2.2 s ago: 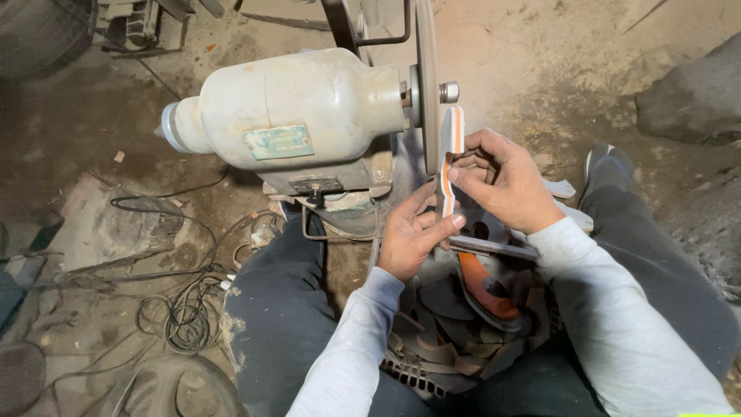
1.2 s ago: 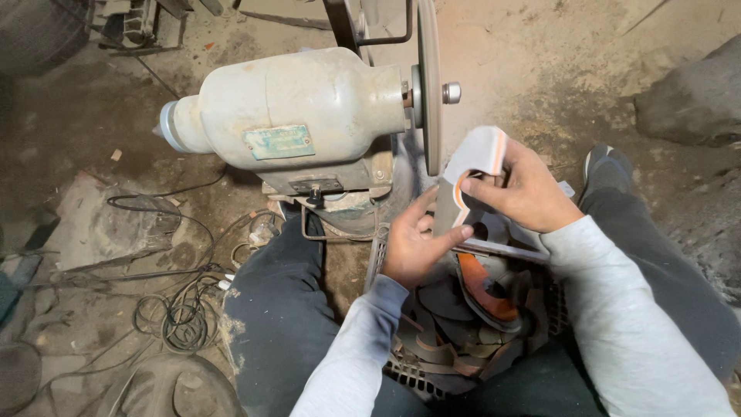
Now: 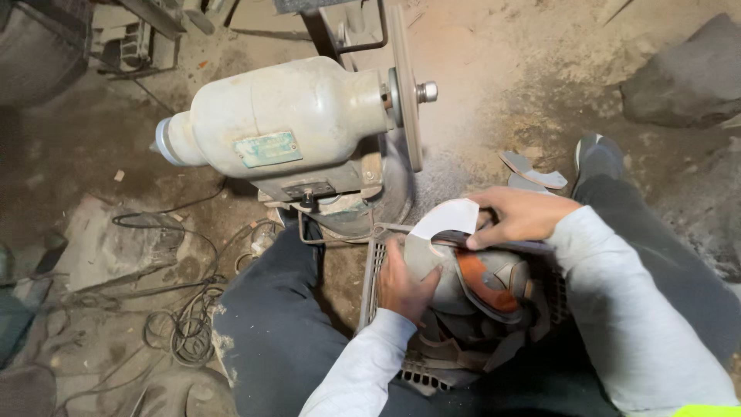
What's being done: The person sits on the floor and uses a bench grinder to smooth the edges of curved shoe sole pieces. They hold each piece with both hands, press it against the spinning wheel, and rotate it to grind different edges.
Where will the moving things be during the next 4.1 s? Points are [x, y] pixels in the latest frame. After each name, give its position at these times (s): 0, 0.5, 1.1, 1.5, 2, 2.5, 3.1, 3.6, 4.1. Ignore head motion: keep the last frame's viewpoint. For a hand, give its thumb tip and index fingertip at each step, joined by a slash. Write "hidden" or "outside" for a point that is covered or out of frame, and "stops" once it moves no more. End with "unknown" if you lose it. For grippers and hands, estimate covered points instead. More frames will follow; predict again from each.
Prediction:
curved white-grey sole piece with orange stripe: [431, 229] [479, 246] [464, 238] [471, 245] [456, 231] [455, 226] [438, 198] [534, 194] [544, 218]
left hand: [437, 269]/[407, 244] [429, 276]/[435, 256] [442, 266]/[436, 255] [440, 272]/[434, 256] [470, 279]/[438, 219] [482, 278]/[447, 222] [449, 231]/[449, 197] [478, 270]/[466, 241] [475, 307]/[492, 284]
right hand: [467, 242]/[454, 215] [497, 221]/[476, 205] [499, 221]/[480, 208] [494, 220]/[478, 206] [503, 220]/[513, 238] [514, 220]/[499, 213] [446, 177]/[447, 165] [567, 179]/[562, 166] [584, 236]/[583, 235]

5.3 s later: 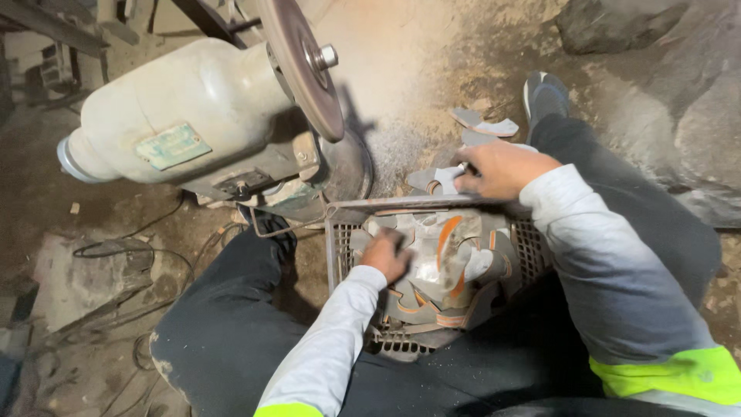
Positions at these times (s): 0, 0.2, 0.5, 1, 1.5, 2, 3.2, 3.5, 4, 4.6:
curved white-grey sole piece with orange stripe: hidden hidden [373, 258] [366, 202] [411, 138] [391, 135] [400, 164] [400, 157] [388, 142] [403, 168]
left hand: [410, 251]/[401, 236] [382, 288]/[380, 274] [395, 299]/[403, 290] [362, 197]/[383, 210] [417, 198]/[427, 204] [398, 171]/[416, 173] [413, 207]/[416, 206] [410, 200]/[415, 208] [389, 173]/[406, 171] [416, 209]/[418, 207]
right hand: [457, 185]/[460, 167] [464, 182]/[467, 165] [453, 187]/[454, 169] [393, 201]/[389, 174] [386, 105]/[395, 108] [373, 92]/[380, 90] [378, 124]/[391, 125] [376, 111]/[392, 117] [365, 90]/[379, 94] [377, 126]/[394, 128]

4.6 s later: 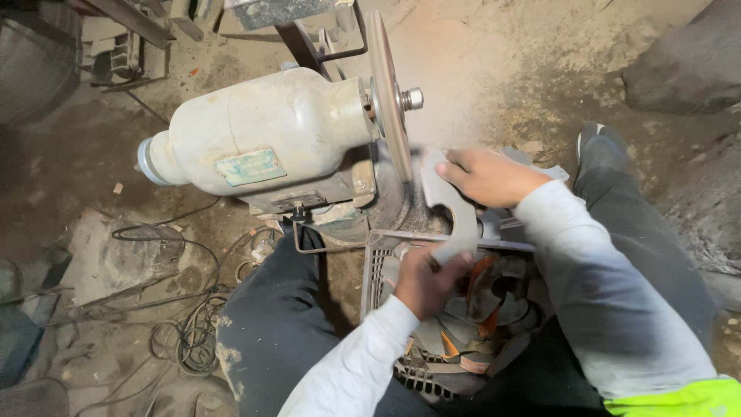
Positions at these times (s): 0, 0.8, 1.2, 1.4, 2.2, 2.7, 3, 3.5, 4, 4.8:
curved white-grey sole piece with orange stripe: [456, 206] [444, 180] [447, 184] [463, 215] [471, 169] [465, 166] [468, 171] [466, 168] [462, 163] [449, 172]
left hand: [467, 250]/[467, 246] [441, 209]/[460, 214] [443, 223]/[464, 228] [477, 265]/[477, 261] [524, 206]/[532, 209] [521, 199]/[529, 199] [528, 206]/[533, 214] [525, 202]/[532, 209] [520, 197]/[526, 204] [447, 207]/[458, 218]
right hand: [435, 162]/[448, 163] [425, 124]/[439, 130] [426, 135]/[441, 139] [447, 181]/[451, 170] [431, 155]/[441, 154] [424, 152]/[433, 152] [433, 158]/[441, 157] [432, 158]/[435, 152] [429, 149]/[431, 142] [426, 132]/[441, 128]

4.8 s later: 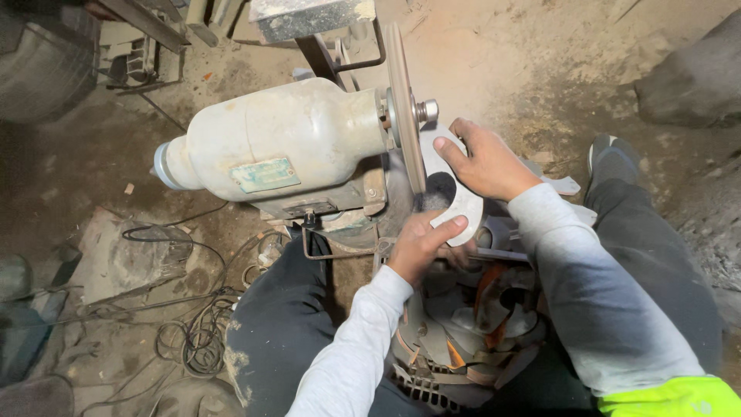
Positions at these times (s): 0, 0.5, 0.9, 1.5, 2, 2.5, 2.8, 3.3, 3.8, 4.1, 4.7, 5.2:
curved white-grey sole piece with orange stripe: [461, 183] [458, 183] [497, 210] [478, 221] [487, 179] [484, 178] [481, 174] [481, 169] [466, 178] [460, 175] [510, 223] [492, 233]
left hand: [459, 219]/[470, 230] [454, 213]/[462, 226] [536, 249]/[537, 256] [481, 256]/[476, 247] [544, 213]/[550, 213] [543, 208]/[549, 210] [540, 206]/[545, 212] [520, 204]/[529, 205] [463, 213]/[472, 227] [454, 206]/[462, 221] [562, 261]/[549, 266] [478, 287]/[463, 252]
right hand: [439, 143]/[453, 138] [436, 136]/[449, 135] [458, 188]/[457, 175] [492, 202]/[476, 195] [457, 161]/[459, 157] [452, 160]/[455, 158] [450, 154]/[455, 152] [447, 138]/[453, 135] [444, 131]/[458, 137] [443, 123]/[457, 129] [473, 222]/[475, 218] [496, 214]/[497, 203]

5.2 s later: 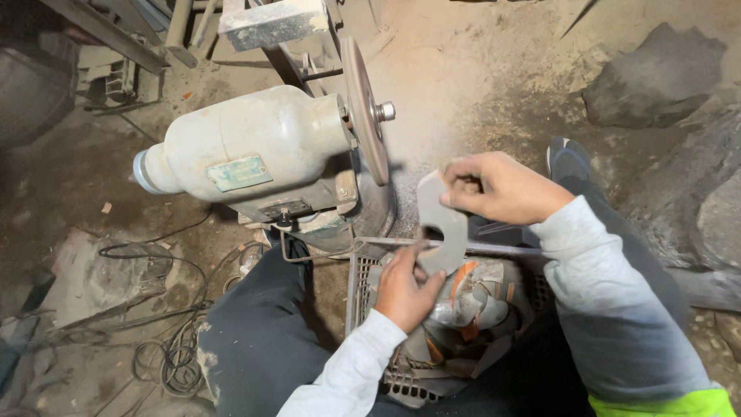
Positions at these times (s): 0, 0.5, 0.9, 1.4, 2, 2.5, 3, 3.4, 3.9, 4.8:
curved white-grey sole piece with orange stripe: [449, 222] [421, 197] [422, 195] [417, 188] [417, 211] [419, 208] [418, 186] [414, 175] [416, 199] [374, 258]
left hand: [440, 275]/[427, 244] [437, 227]/[437, 211] [442, 209]/[456, 205] [433, 202]/[450, 196] [447, 235]/[449, 232] [425, 235]/[421, 233] [437, 198]/[449, 192] [430, 182]/[443, 178] [433, 213]/[450, 207] [340, 279]/[332, 259]
right hand: [448, 203]/[450, 194] [429, 159]/[438, 164] [409, 153]/[418, 164] [401, 145]/[411, 157] [410, 175]/[413, 170] [431, 180]/[426, 184] [402, 138]/[415, 153] [400, 127]/[409, 137] [400, 154]/[413, 162] [415, 263]/[391, 237]

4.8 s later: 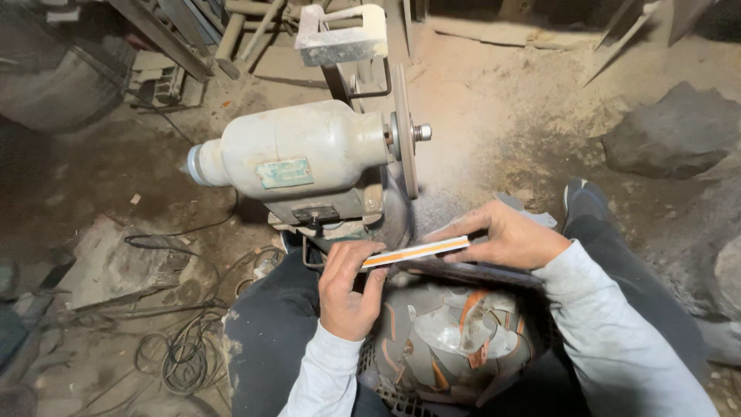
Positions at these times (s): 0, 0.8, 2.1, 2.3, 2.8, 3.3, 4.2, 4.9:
curved white-grey sole piece with orange stripe: [415, 251] [422, 278] [480, 256] [490, 248] [481, 202] [474, 193] [480, 211] [473, 197]
left hand: [382, 267]/[379, 246] [419, 269]/[422, 238] [445, 253]/[446, 243] [445, 242]/[446, 234] [491, 238]/[499, 244] [483, 222]/[490, 237] [494, 249]/[501, 246] [481, 230]/[491, 236]
right hand: [450, 261]/[429, 236] [428, 309]/[418, 287] [470, 252]/[461, 236] [463, 217]/[458, 209] [449, 166]/[449, 179] [441, 156]/[442, 165] [455, 178]/[449, 185] [441, 160]/[446, 165]

